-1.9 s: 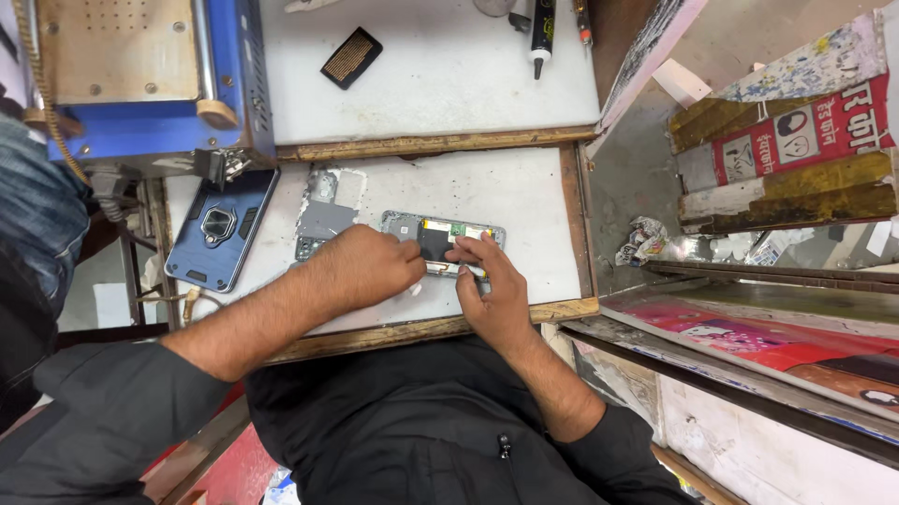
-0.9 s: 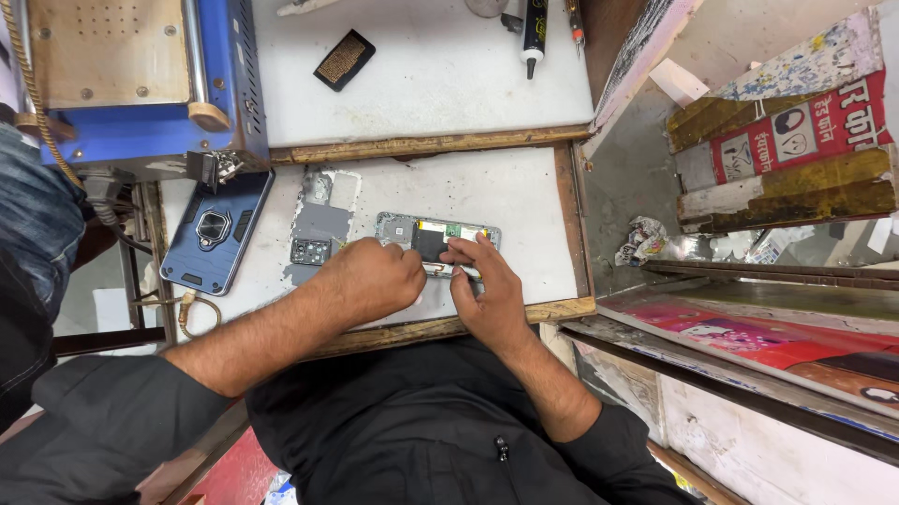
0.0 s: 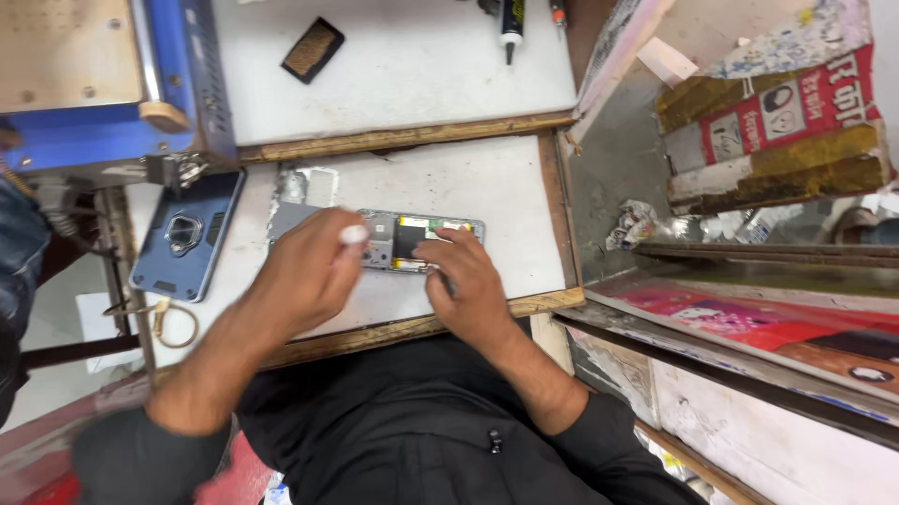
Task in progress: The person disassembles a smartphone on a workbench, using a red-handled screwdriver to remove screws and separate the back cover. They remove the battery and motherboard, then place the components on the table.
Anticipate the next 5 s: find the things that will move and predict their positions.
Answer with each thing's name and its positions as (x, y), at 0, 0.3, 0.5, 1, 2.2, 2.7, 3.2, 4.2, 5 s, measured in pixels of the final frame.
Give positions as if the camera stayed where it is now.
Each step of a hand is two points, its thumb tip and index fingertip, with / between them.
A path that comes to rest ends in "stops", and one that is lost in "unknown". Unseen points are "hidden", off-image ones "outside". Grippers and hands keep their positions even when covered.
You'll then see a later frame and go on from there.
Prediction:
red-handled screwdriver: (355, 238) (358, 269) (374, 276) (364, 274) hidden (365, 253) hidden hidden (290, 210)
left hand: (354, 247)/(355, 229) (380, 266)/(340, 237) (398, 278)/(367, 254) (388, 273)/(357, 250) (389, 268)/(404, 238) (361, 257)/(357, 214) (370, 290)/(383, 273) (383, 277)/(386, 268) (292, 222)/(292, 190)
right hand: (436, 271)/(419, 251) (419, 283)/(407, 257) (419, 285)/(408, 258) (417, 282)/(410, 257) (422, 278)/(415, 257) (427, 276)/(414, 258) (455, 266)/(447, 217) (465, 269)/(447, 228) (452, 274)/(444, 215)

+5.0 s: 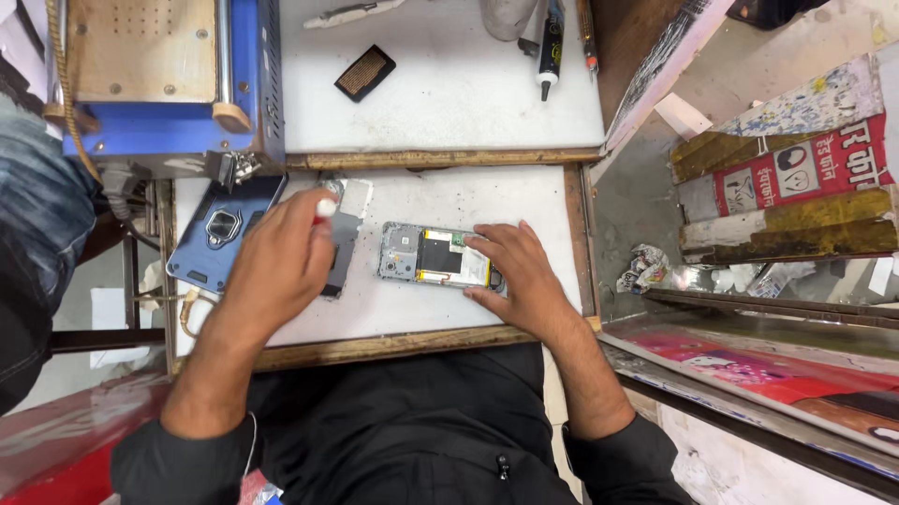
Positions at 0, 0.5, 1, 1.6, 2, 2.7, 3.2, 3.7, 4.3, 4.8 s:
red-handled screwdriver: (322, 217) (372, 243) (382, 251) (385, 247) (385, 241) (385, 232) hidden hidden hidden (341, 242)
left hand: (322, 230)/(325, 199) (394, 240)/(371, 213) (400, 246)/(382, 228) (399, 248)/(388, 219) (409, 255)/(409, 231) (405, 241)/(378, 215) (393, 251)/(391, 237) (391, 245)/(396, 225) (394, 252)/(407, 232) (365, 236)/(338, 217)
right hand: (468, 296)/(466, 237) (471, 288)/(471, 238) (471, 290)/(474, 239) (471, 289)/(478, 233) (469, 293)/(480, 229) (474, 293)/(480, 242) (473, 295)/(478, 249) (470, 295)/(476, 250) (472, 295)/(476, 252) (473, 279)/(470, 250)

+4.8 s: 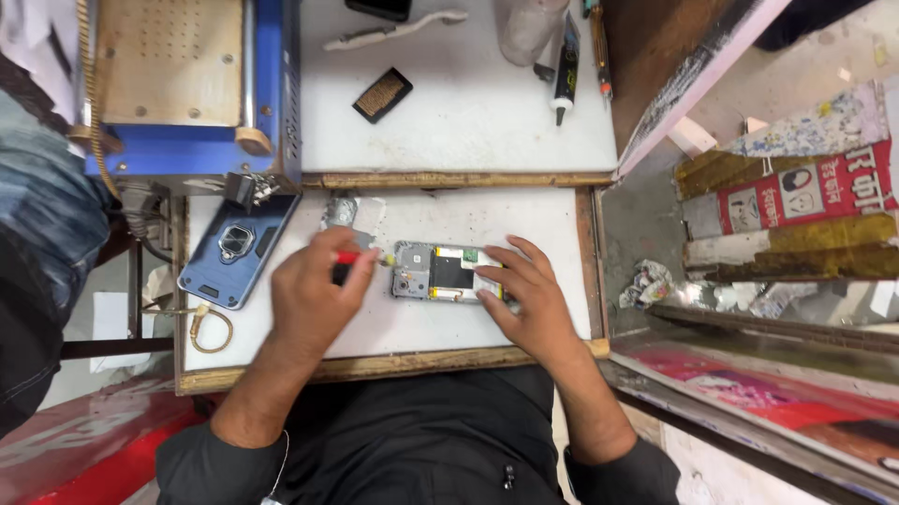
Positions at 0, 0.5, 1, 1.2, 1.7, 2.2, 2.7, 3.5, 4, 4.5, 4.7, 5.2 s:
red-handled screwdriver: (351, 258) (311, 279) (308, 280) (312, 277) (311, 279) (306, 270) (384, 270) hidden hidden hidden hidden hidden
left hand: (375, 252)/(348, 233) (326, 267)/(295, 257) (325, 259)/(292, 250) (331, 259)/(298, 246) (329, 259)/(296, 247) (323, 256)/(274, 234) (407, 272)/(382, 240) (420, 273)/(435, 250) (424, 277)/(453, 252) (430, 270)/(444, 242) (434, 268)/(431, 234) (435, 263)/(422, 243)
right hand: (481, 296)/(479, 268) (412, 279)/(411, 264) (419, 274)/(411, 258) (417, 267)/(412, 256) (407, 258)/(405, 250) (417, 230)/(401, 220) (463, 273)/(459, 261) (465, 271)/(459, 261) (465, 270)/(458, 259) (466, 271)/(459, 262) (460, 276)/(456, 263) (455, 282)/(452, 268)

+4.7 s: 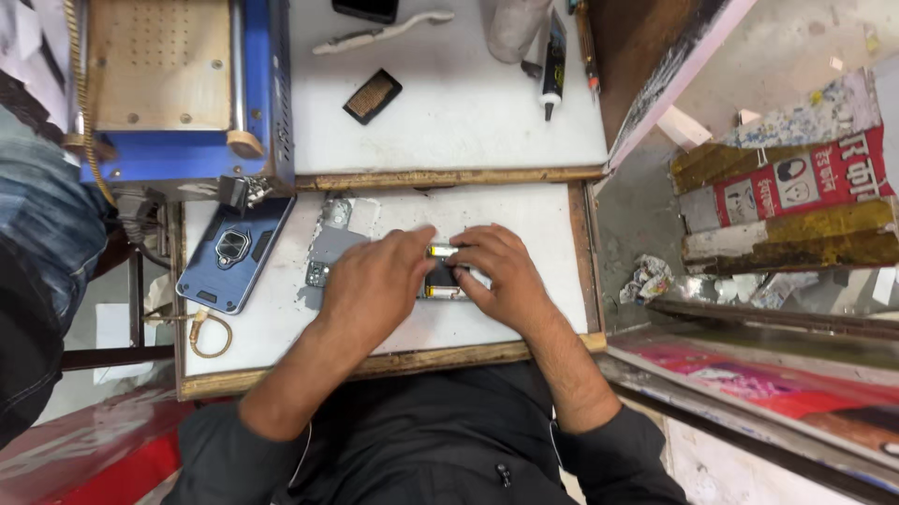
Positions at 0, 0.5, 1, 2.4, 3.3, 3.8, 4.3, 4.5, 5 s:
red-handled screwdriver: hidden hidden (408, 256) (301, 280) (301, 279) (299, 278) (294, 279) (292, 278) (326, 272)
left hand: (431, 267)/(427, 234) (432, 262)/(417, 243) (430, 262)/(411, 236) (317, 264)/(281, 261) (319, 262)/(281, 258) (319, 260)/(282, 257) (312, 259)/(274, 255) (312, 257)/(273, 253) (342, 265)/(310, 249)
right hand: (457, 275)/(453, 262) (453, 281)/(449, 267) (452, 278)/(449, 265) (436, 266)/(434, 260) (435, 277)/(438, 259) (444, 270)/(443, 266) (436, 264)/(438, 258) (402, 256)/(407, 246) (452, 232)/(442, 223)

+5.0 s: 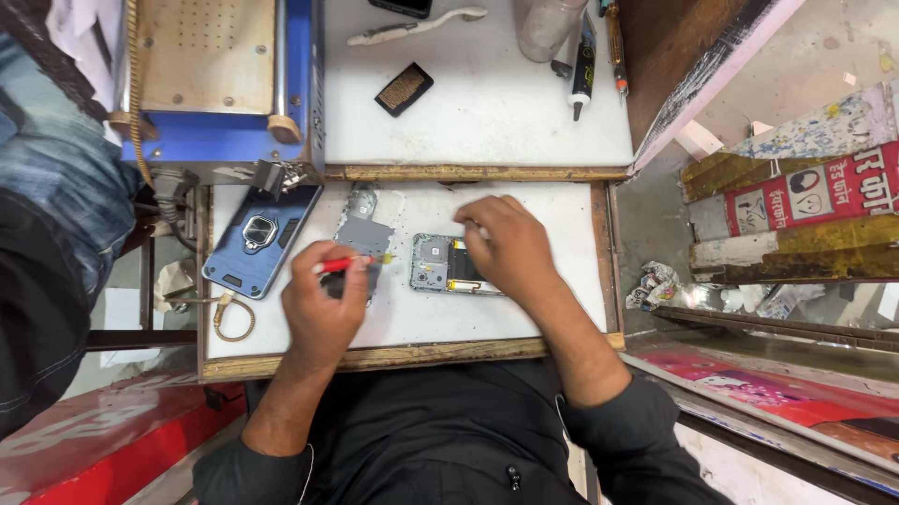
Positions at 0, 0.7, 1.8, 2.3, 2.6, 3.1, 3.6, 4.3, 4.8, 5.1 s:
red-handled screwdriver: (346, 262) (409, 238) hidden hidden hidden hidden hidden (356, 232) (337, 244) (347, 246)
left hand: (361, 256)/(331, 239) (423, 242)/(410, 208) (453, 239)/(447, 221) (445, 250)/(477, 220) (443, 240)/(469, 213) (444, 248)/(476, 223) (435, 251)/(464, 224) (372, 227)/(343, 204) (352, 240)/(321, 222) (364, 242)/(333, 224)
right hand: (470, 228)/(461, 219) (470, 259)/(464, 245) (473, 262)/(468, 247) (472, 261)/(468, 244) (473, 261)/(468, 246) (475, 263)/(468, 243) (467, 264)/(463, 248) (464, 261)/(456, 239) (471, 272)/(457, 250) (460, 258)/(460, 247)

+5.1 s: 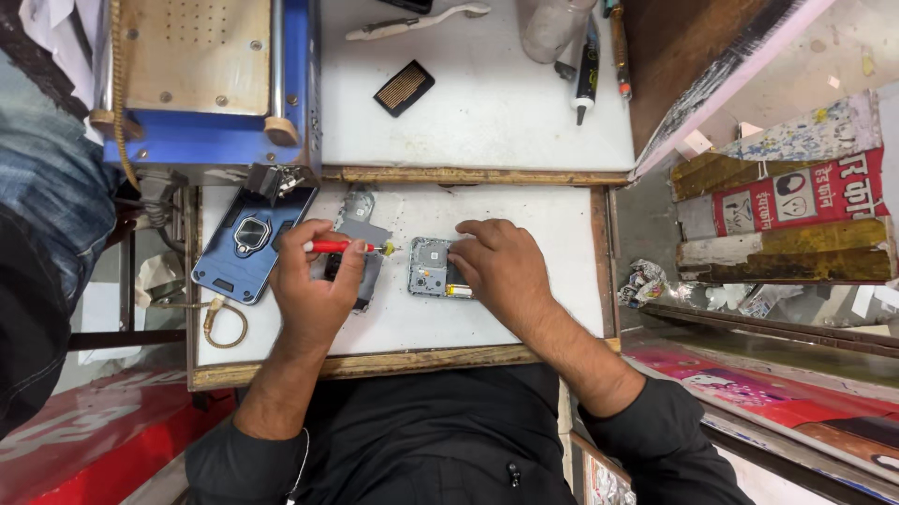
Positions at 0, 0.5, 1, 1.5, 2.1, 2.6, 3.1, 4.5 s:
red-handled screwdriver: (341, 247) (336, 244) (385, 266) hidden hidden hidden hidden hidden
left hand: (359, 243)/(327, 224) (352, 239)/(318, 221) (405, 272)/(383, 239) (406, 294)/(430, 275) (424, 284)/(438, 268) (428, 272)/(412, 264) (418, 286)/(443, 261) (414, 278)/(427, 255)
right hand: (456, 259)/(456, 249) (404, 260)/(410, 250) (504, 238)/(497, 226) (563, 237)/(556, 224) (576, 233)/(566, 225) (568, 237)/(558, 231) (539, 264)/(534, 252) (531, 292)/(529, 280)

